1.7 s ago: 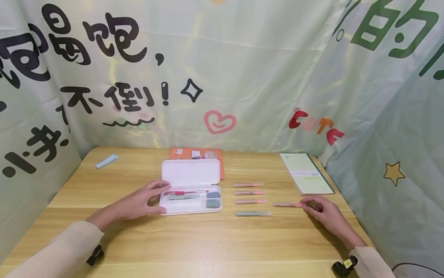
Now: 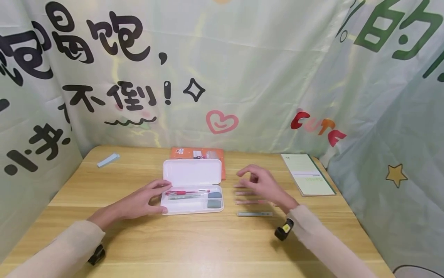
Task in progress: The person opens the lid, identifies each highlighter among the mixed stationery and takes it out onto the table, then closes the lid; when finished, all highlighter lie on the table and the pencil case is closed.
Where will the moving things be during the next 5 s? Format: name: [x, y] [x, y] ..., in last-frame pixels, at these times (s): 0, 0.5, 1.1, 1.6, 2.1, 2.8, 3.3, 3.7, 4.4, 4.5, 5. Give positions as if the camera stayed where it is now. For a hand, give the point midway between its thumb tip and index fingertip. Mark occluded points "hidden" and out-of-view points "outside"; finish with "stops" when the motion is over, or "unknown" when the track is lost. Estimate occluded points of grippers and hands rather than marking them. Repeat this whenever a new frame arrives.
gray-green highlighter: [186, 197] [186, 197] [186, 197] [187, 197] [202, 183] [255, 183] [296, 196] [299, 209] [295, 217] stops
right hand: [241, 180] [206, 191] [201, 200] [201, 198] [215, 186] [271, 186] [310, 199] [315, 213] [308, 218] stops

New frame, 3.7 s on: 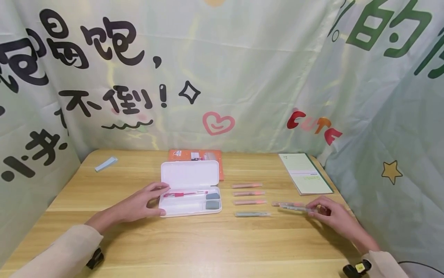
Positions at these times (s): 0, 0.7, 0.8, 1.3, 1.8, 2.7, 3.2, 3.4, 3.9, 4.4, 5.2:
white pencil case: [191, 189] [191, 189] [191, 189] [191, 189] [191, 189] [191, 189] [191, 189] [190, 189] [190, 190] [190, 197] [190, 201]
gray-green highlighter: [296, 208] [292, 216] stops
right hand: [313, 211] [305, 217] [305, 217] [305, 217] [308, 201] [229, 183] [220, 175] [220, 171] [217, 174] [218, 181] [214, 201]

